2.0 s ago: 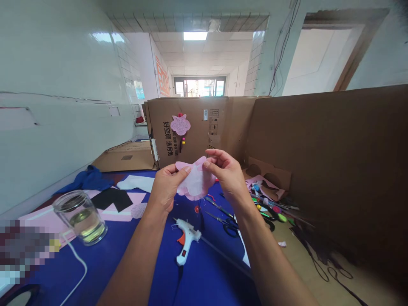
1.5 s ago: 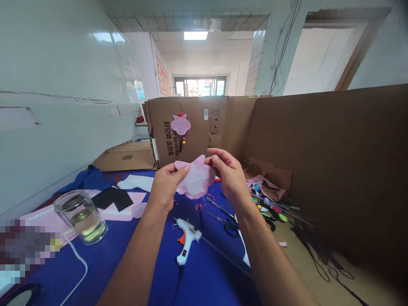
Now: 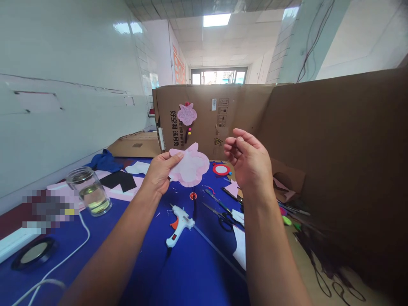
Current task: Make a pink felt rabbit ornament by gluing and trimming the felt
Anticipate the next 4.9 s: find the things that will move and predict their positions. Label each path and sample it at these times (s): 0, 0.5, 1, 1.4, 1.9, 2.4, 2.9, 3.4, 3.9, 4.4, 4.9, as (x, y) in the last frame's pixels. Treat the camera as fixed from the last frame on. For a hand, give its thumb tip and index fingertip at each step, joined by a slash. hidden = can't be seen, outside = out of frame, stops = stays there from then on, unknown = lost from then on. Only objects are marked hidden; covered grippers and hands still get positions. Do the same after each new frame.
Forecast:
pink felt rabbit cutout with tassel: (189, 167) (189, 168) (180, 161) (180, 163) (177, 174) (180, 173) (188, 159) (185, 155) (193, 169) (200, 166) (209, 151)
left hand: (188, 155)/(185, 155) (187, 156)/(186, 156) (176, 149)/(176, 150) (177, 150)/(177, 152) (177, 155)/(176, 158) (181, 158)/(178, 161) (182, 154)/(178, 149) (183, 154)/(182, 153) (190, 164)/(188, 162) (188, 156)/(185, 152) (209, 166)/(208, 168)
right hand: (235, 137)/(235, 133) (220, 141)/(221, 136) (191, 152)/(196, 147) (186, 159)/(191, 147) (182, 168)/(184, 153) (183, 166)/(186, 151) (192, 155)/(195, 155) (192, 156)/(198, 155) (202, 155)/(206, 152) (204, 157)/(210, 158) (218, 143)/(223, 145)

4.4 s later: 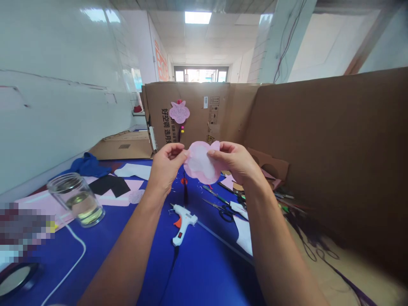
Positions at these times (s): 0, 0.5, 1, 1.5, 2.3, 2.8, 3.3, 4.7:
pink felt rabbit cutout with tassel: (203, 162) (210, 147) (191, 152) (179, 146) (178, 146) (193, 156) (193, 153) (180, 149)
small black-handled scissors: (221, 209) (221, 209) (221, 209) (222, 210) (203, 183) (191, 191) (194, 191) (209, 183)
left hand: (192, 153)/(187, 149) (212, 162)/(209, 164) (192, 152)/(188, 146) (177, 146)/(175, 143) (175, 148)/(173, 147) (194, 154)/(192, 152) (194, 152)/(192, 150) (179, 146)/(178, 143)
right hand: (208, 153)/(211, 154) (219, 139)/(222, 141) (207, 142)/(209, 143) (235, 214)/(228, 211) (207, 193)/(203, 185) (192, 197)/(191, 189) (191, 196)/(191, 189) (206, 190)/(206, 187)

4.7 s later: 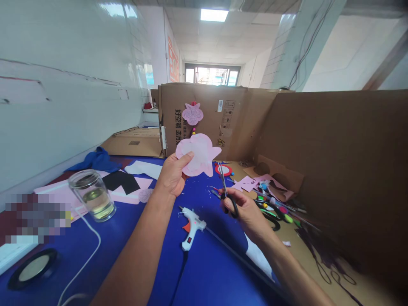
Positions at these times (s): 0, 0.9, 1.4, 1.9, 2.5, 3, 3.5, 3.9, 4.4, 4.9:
pink felt rabbit cutout with tassel: (198, 155) (197, 155) (200, 155) (202, 156) (202, 157) (202, 157) (203, 158) stops
small black-handled scissors: (226, 192) (223, 210) (224, 211) (224, 211) (224, 213) (225, 210) stops
left hand: (198, 152)/(195, 148) (198, 152)/(195, 150) (202, 153)/(199, 151) (204, 153)/(202, 151) (205, 154)/(203, 152) (204, 154)/(202, 151) (206, 155)/(203, 153) stops
right hand: (222, 199)/(218, 193) (218, 223)/(214, 211) (220, 223)/(214, 212) (219, 225)/(214, 213) (219, 225)/(214, 213) (220, 225)/(216, 212) stops

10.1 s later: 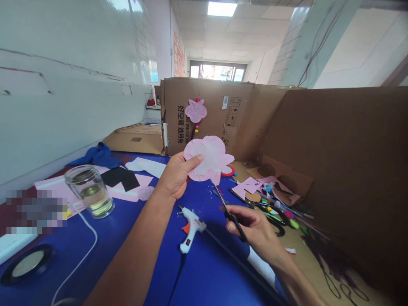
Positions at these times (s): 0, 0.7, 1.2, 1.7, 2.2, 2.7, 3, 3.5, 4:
pink felt rabbit cutout with tassel: (208, 159) (207, 158) (208, 159) (209, 159) (209, 159) (207, 158) (198, 148) (210, 155) (211, 156)
small black-handled scissors: (228, 211) (227, 211) (228, 211) (228, 210) (228, 210) (227, 210) (227, 209) (230, 204) (232, 202)
left hand: (210, 156)/(207, 154) (210, 155)/(206, 154) (211, 156)/(208, 154) (212, 157)/(209, 155) (212, 157)/(209, 154) (208, 155)/(206, 153) (197, 148)/(194, 142) (206, 156)/(205, 153) (207, 158)/(207, 154)
right hand: (224, 223)/(218, 211) (222, 225)/(217, 212) (222, 225)/(217, 212) (223, 224)/(218, 212) (223, 225)/(218, 211) (223, 224)/(218, 212) (220, 220)/(218, 207) (222, 211)/(221, 199) (223, 209)/(223, 197)

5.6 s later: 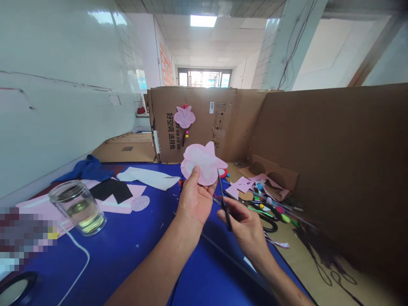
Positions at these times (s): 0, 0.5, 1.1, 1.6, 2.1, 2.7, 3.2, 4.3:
pink felt rabbit cutout with tassel: (202, 163) (200, 162) (194, 160) (186, 158) (187, 155) (203, 169) (201, 186) (193, 216)
small black-handled scissors: (224, 201) (224, 201) (222, 206) (219, 212) (219, 208) (229, 198) (222, 197) (221, 199)
left hand: (198, 166)/(197, 161) (196, 166)/(196, 161) (191, 161)/(188, 156) (186, 157)/(182, 148) (184, 156)/(182, 150) (196, 172)/(201, 170) (203, 203)/(208, 208) (192, 201)/(189, 203)
right hand: (216, 214)/(216, 200) (215, 212)/(216, 200) (214, 216)/(214, 203) (214, 225)/(212, 212) (212, 220)/(212, 206) (228, 207)/(218, 196) (214, 209)/(210, 199) (218, 209)/(212, 201)

